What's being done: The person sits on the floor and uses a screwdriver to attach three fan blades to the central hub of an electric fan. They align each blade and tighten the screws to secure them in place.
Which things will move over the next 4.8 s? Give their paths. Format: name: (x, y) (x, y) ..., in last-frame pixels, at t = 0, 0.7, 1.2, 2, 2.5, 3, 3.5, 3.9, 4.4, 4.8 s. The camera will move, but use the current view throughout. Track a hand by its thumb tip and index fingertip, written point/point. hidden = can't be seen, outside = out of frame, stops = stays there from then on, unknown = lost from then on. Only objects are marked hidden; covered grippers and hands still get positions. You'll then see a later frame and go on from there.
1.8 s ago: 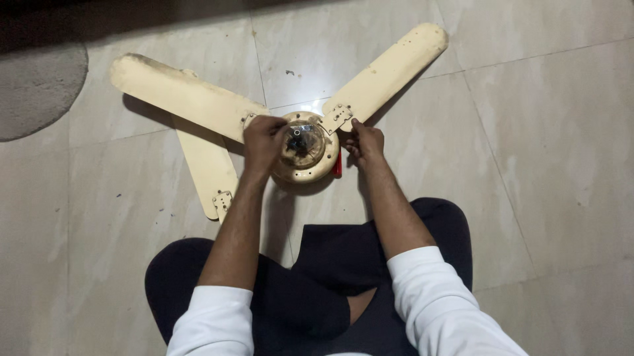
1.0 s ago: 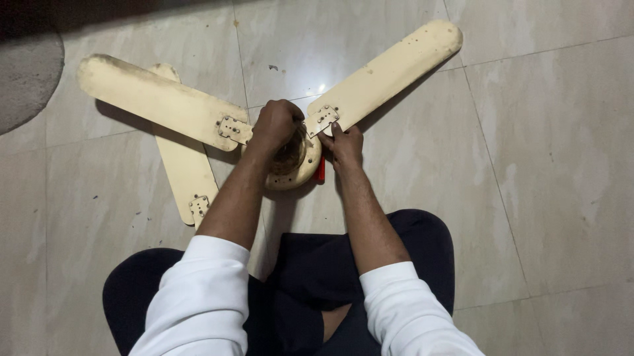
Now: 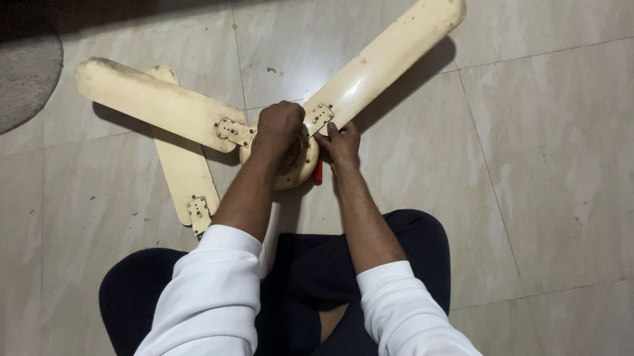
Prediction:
cream fan blade: (386, 61) (375, 65) (371, 68) (375, 78) (375, 77) (373, 77) (371, 75) (371, 75) (371, 76) (375, 81)
left hand: (295, 120)/(295, 122) (294, 124)/(292, 117) (293, 127)/(294, 120) (300, 133)/(303, 123) (293, 125)/(299, 123) (294, 125)/(295, 121) (294, 129)/(297, 124) (295, 123)/(296, 115) (295, 130)/(297, 125) (292, 127)/(296, 123)

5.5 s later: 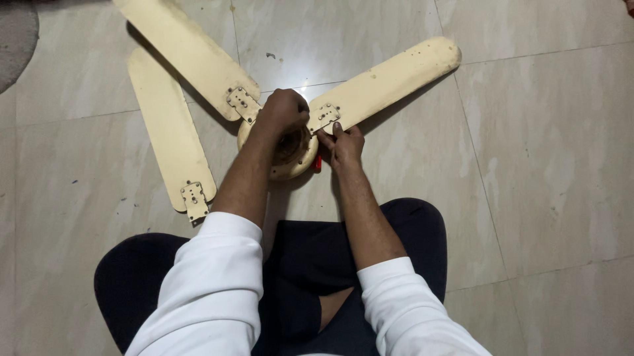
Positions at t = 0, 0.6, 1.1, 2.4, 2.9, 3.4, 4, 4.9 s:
cream fan motor hub with one blade: (289, 148) (285, 146) (277, 137) (275, 132) stops
cream fan blade: (384, 84) (391, 97) (386, 98) (378, 90) (377, 90) (381, 89) stops
left hand: (304, 119)/(306, 112) (297, 103)/(299, 94) (293, 178)/(292, 129) (305, 166)/(287, 128) stops
right hand: (337, 124)/(335, 121) (343, 131)/(342, 127) (319, 146)/(332, 118) (310, 120)/(304, 110) (312, 119)/(306, 112) (310, 112)/(309, 113) (314, 116)/(306, 110) (307, 112)/(312, 108)

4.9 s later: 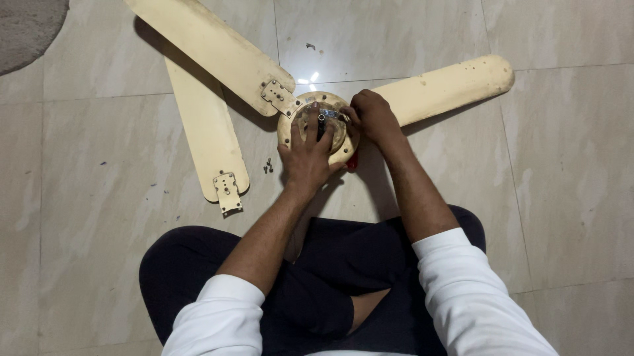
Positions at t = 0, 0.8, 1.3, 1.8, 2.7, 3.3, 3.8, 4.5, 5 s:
cream fan blade: (433, 91) (433, 92) (451, 101) stops
red-handled screwdriver: (353, 162) (353, 162) (354, 163) (364, 149) (395, 98) (388, 94) (374, 92) (372, 110) (365, 106)
right hand: (348, 110)/(353, 106) (345, 108)/(353, 108) (351, 158)/(353, 146) (359, 164)/(373, 151) (411, 88)/(418, 79) (397, 84)/(405, 73) (369, 83)/(385, 65) (364, 90)/(385, 92) (373, 95)/(376, 83)

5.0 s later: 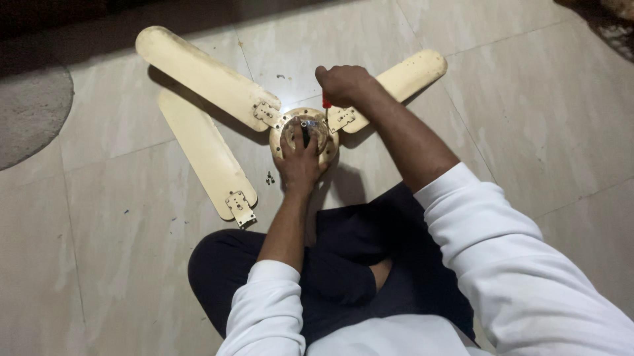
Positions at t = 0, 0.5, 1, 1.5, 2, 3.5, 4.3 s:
red-handled screwdriver: (327, 102) (326, 102) (334, 105) (336, 105) (340, 101) stops
right hand: (331, 93)/(331, 84) (317, 86)/(324, 78) (331, 100)/(333, 89) (328, 93)/(342, 86) (333, 91)/(344, 82) stops

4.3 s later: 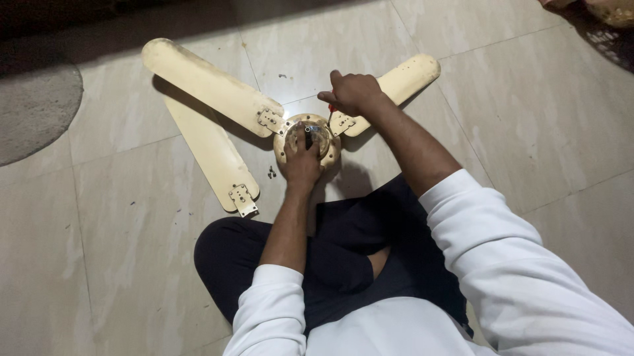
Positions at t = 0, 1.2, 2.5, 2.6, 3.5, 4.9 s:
red-handled screwdriver: (332, 107) (336, 105) (335, 106) (334, 101) (336, 94) (367, 124)
left hand: (322, 168)/(319, 142) (322, 169)/(321, 140) (324, 169)/(319, 141) (323, 169)/(318, 141) (316, 157)/(316, 143) (264, 160)/(256, 152)
right hand: (325, 98)/(343, 89) (328, 91)/(347, 89) (330, 93)/(344, 79) (332, 94)/(330, 81) (354, 90)/(351, 95) (355, 123)/(358, 126)

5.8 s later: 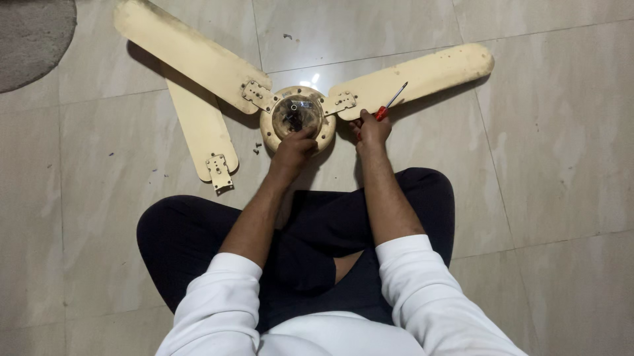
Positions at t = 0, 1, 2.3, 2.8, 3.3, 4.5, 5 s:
cream fan blade: (412, 80) (412, 78) (436, 74) (436, 73) (441, 73) (437, 76) (433, 81)
red-handled screwdriver: (384, 110) (381, 103) (373, 104) (375, 103) (370, 101) (362, 96) (349, 93)
left hand: (316, 150)/(317, 145) (324, 125)/(321, 117) (338, 113)/(341, 111) (347, 114)/(349, 114) (345, 121)/(347, 121) (346, 118)/(346, 120) (325, 111)/(338, 82)
right hand: (364, 110)/(370, 106) (368, 102)/(376, 102) (360, 105)/(367, 103) (361, 106)/(368, 103) (360, 103)/(367, 99) (358, 105)/(370, 98) (351, 103)/(357, 87)

